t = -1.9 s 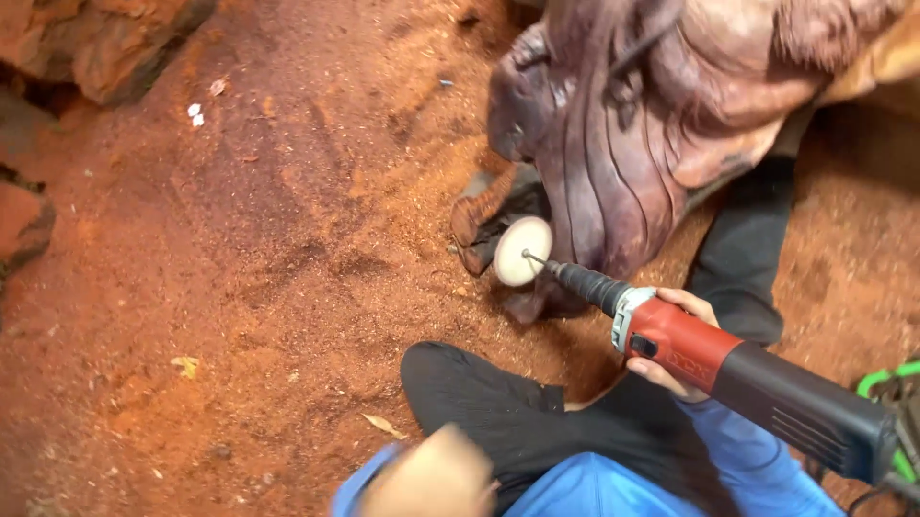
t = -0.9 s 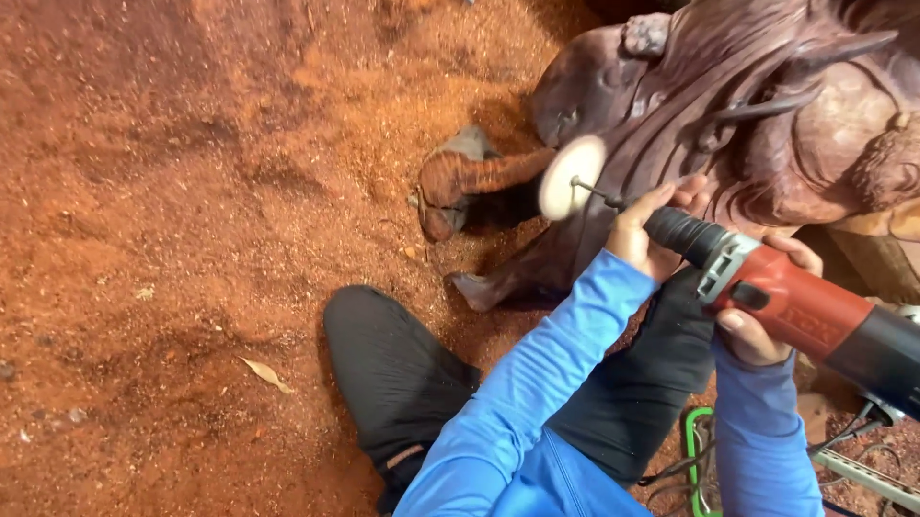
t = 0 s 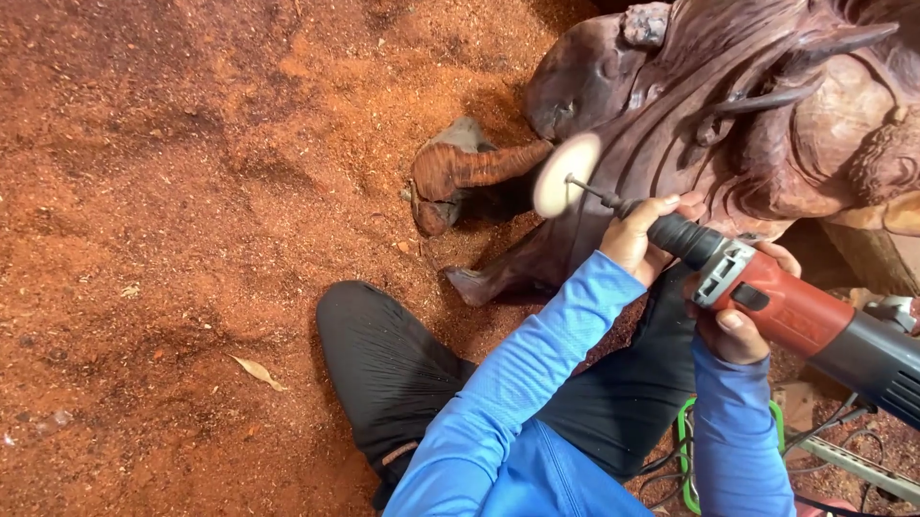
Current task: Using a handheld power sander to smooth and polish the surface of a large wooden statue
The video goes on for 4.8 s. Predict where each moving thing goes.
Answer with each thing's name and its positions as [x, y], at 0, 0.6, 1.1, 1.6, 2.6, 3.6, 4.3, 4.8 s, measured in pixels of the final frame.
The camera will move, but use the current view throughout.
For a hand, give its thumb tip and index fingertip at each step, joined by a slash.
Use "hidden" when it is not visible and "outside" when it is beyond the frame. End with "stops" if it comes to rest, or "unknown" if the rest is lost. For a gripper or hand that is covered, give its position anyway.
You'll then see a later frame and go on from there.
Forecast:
red and black power sander: [769, 296] [761, 289] [778, 293] [776, 286] [808, 310] [813, 335] [765, 436] [789, 459]
left hand: [667, 202]/[683, 206] [662, 204]/[675, 215] [672, 204]/[693, 208] [659, 217]/[675, 219] [732, 194]/[733, 203] [687, 257]/[711, 258] [667, 344]/[681, 330] [699, 356]/[717, 335]
right hand: [734, 315]/[769, 245] [730, 309]/[757, 239] [745, 311]/[769, 243] [759, 314]/[772, 233] [773, 331]/[824, 255] [800, 370]/[802, 290] [746, 463]/[754, 389] [768, 482]/[789, 409]

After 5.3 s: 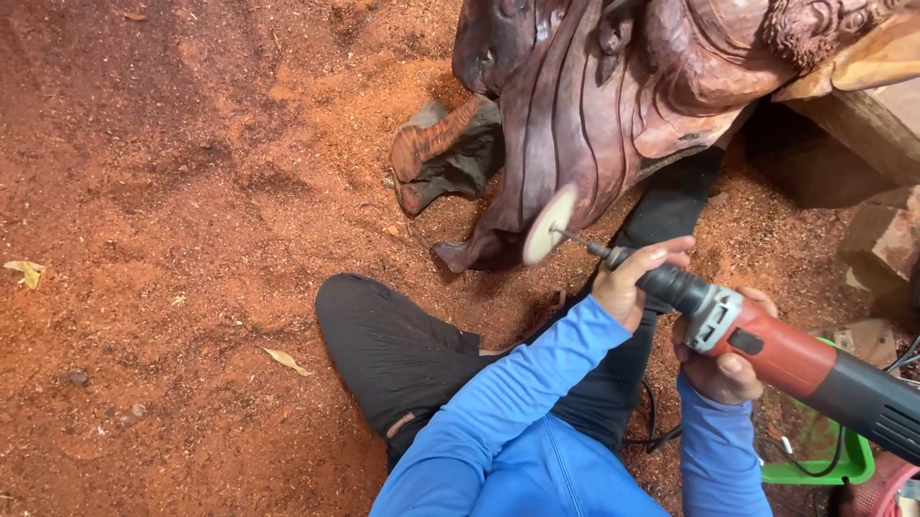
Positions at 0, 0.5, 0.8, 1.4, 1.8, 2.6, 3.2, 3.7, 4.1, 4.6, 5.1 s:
red and black power sander: [756, 337] [768, 343] [772, 337] [781, 332] [746, 337] [780, 359] [783, 320] [760, 309] [750, 289] [739, 281] [735, 283]
left hand: [655, 256]/[681, 243] [667, 259]/[697, 246] [668, 258]/[693, 251] [686, 247]/[710, 252] [657, 270]/[676, 276] [703, 278]/[709, 274] [668, 239]/[699, 244] [653, 221]/[688, 228] [642, 210]/[679, 213] [623, 215]/[660, 219] [616, 216]/[659, 223]
right hand: [725, 358]/[746, 286] [738, 363]/[763, 290] [744, 358]/[764, 285] [754, 353]/[780, 286] [727, 361]/[737, 294] [754, 375]/[771, 310] [752, 351]/[794, 263] [725, 335]/[777, 257] [716, 318]/[765, 238] [711, 312]/[745, 231] [704, 316]/[740, 232]

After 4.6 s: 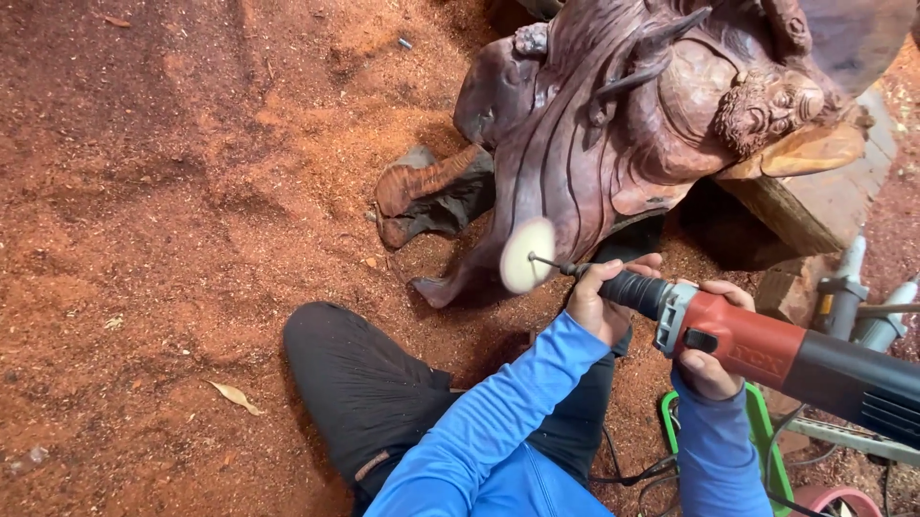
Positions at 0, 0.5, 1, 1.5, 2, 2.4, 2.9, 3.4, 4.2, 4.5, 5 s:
red and black power sander: [716, 329] [713, 330] [720, 341] [745, 316] [754, 263] [742, 239] [742, 222] [746, 206] [744, 188] [751, 192] [752, 189]
left hand: [614, 265]/[646, 271] [608, 265]/[646, 274] [621, 278]/[652, 284] [639, 252]/[667, 256] [638, 217]/[674, 218] [626, 202]/[662, 197] [623, 189]/[659, 184] [627, 173]/[667, 170] [640, 136]/[671, 127] [652, 123]/[678, 118] [650, 127]/[675, 131]
right hand: [694, 356]/[716, 286] [688, 360]/[712, 286] [705, 365]/[722, 296] [725, 334]/[739, 268] [744, 286]/[745, 219] [729, 263]/[733, 192] [730, 246]/[734, 176] [730, 226]/[734, 164] [714, 211]/[743, 139] [718, 210]/[756, 143] [732, 216]/[772, 146]

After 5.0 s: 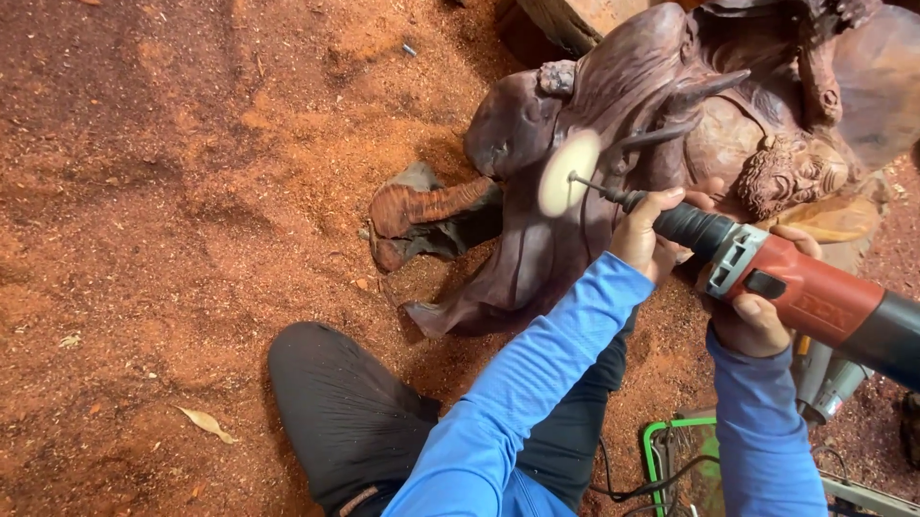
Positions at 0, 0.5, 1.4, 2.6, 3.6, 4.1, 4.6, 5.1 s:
red and black power sander: [773, 274] [768, 269] [763, 283] [750, 285] [783, 249] [798, 267] [802, 292] [794, 306]
left hand: [675, 196]/[700, 204] [654, 208]/[686, 216] [647, 228]/[679, 231] [640, 225]/[669, 228] [674, 180]/[702, 188] [679, 206]/[704, 201] [686, 225]/[710, 218] [682, 241]/[708, 234]
right hand: [749, 298]/[792, 229] [748, 295]/[771, 220] [747, 309]/[757, 237] [733, 306]/[747, 236] [769, 271]/[791, 202] [786, 292]/[797, 219] [793, 318]/[806, 245] [783, 334]/[798, 261]

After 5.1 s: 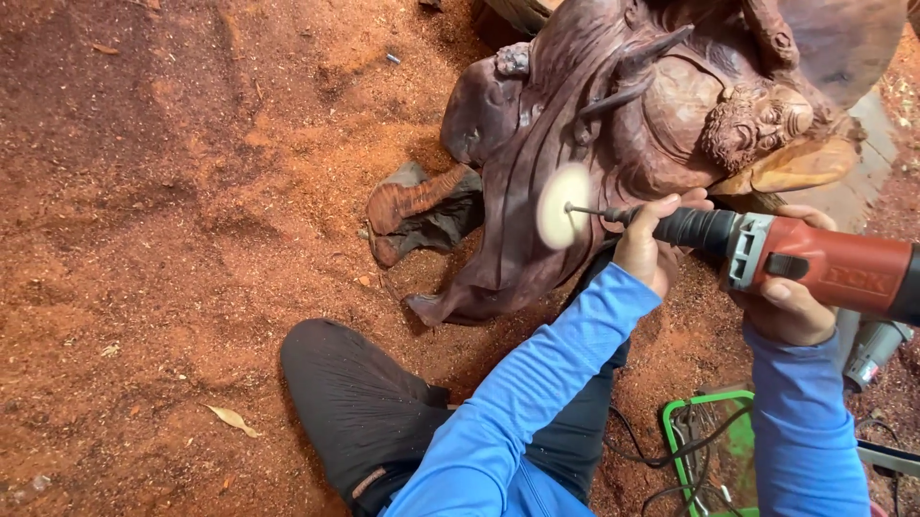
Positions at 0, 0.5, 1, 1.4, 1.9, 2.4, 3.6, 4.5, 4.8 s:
red and black power sander: [792, 257] [792, 291] [779, 350] [803, 365] [796, 375] [771, 379] [723, 390] [752, 392] [753, 390]
left hand: [669, 204]/[699, 195] [668, 232]/[698, 220] [668, 289]/[698, 293] [699, 294]/[726, 301] [704, 305]/[724, 309] [700, 314]/[707, 320] [682, 326]/[675, 329] [701, 323]/[701, 326] [705, 319]/[707, 325]
right hand: [778, 286]/[792, 209] [780, 318]/[790, 241] [774, 373]/[769, 300] [794, 388]/[799, 321] [793, 393]/[789, 331] [767, 392]/[757, 340] [712, 392]/[708, 356] [738, 406]/[740, 352] [736, 402]/[736, 350]

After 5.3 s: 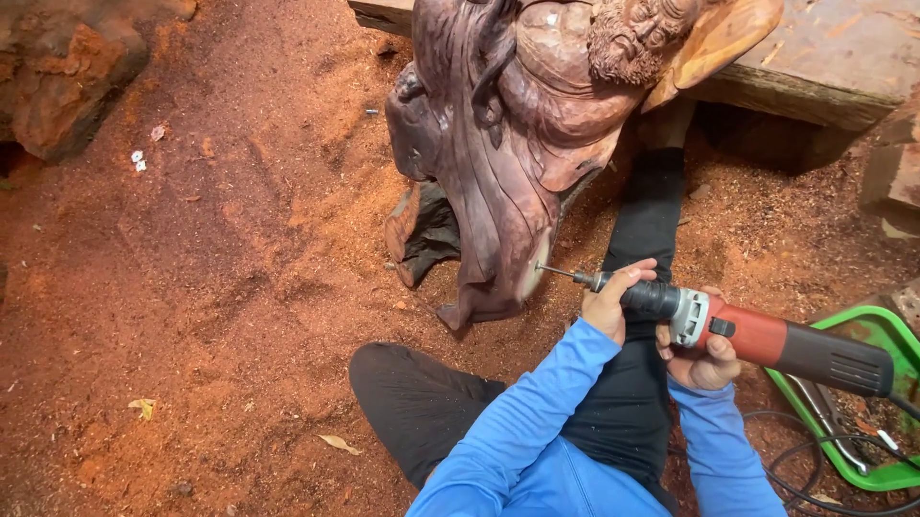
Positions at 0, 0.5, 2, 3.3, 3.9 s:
red and black power sander: [726, 325] [729, 324] [681, 297] [665, 165] [656, 145]
left hand: [642, 266]/[651, 266] [645, 265]/[653, 265] [584, 240]/[608, 222] [554, 139]/[583, 136] [541, 126]/[574, 117]
right hand: [717, 342]/[708, 290] [720, 338]/[708, 296] [653, 319]/[669, 243] [637, 189]/[641, 121] [626, 173]/[634, 101]

